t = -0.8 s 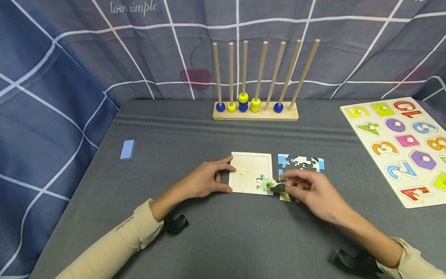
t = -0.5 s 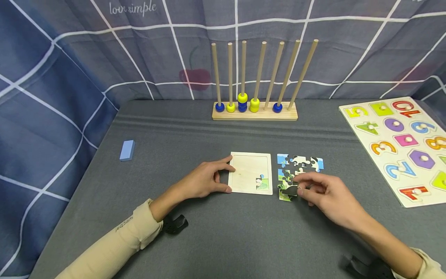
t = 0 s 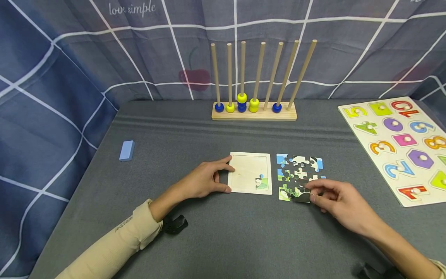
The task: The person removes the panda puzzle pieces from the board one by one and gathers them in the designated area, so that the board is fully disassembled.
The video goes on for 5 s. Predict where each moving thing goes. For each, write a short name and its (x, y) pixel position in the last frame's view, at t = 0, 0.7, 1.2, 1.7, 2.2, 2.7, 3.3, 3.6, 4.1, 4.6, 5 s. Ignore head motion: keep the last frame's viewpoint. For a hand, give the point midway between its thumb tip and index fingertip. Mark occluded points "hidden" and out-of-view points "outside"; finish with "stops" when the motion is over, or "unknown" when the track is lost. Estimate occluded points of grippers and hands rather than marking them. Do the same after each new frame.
right hand: (308, 193) (308, 197) (308, 196) (304, 194) (283, 194) (263, 186) (258, 182) stops

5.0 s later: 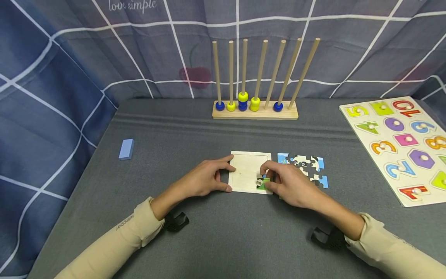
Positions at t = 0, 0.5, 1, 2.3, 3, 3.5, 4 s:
green panda puzzle corner piece: (263, 183) (262, 182) (263, 181) (325, 200) (324, 199) (323, 199) hidden
right hand: (263, 182) (262, 180) (264, 178) (327, 194) (324, 198) (323, 198) unknown

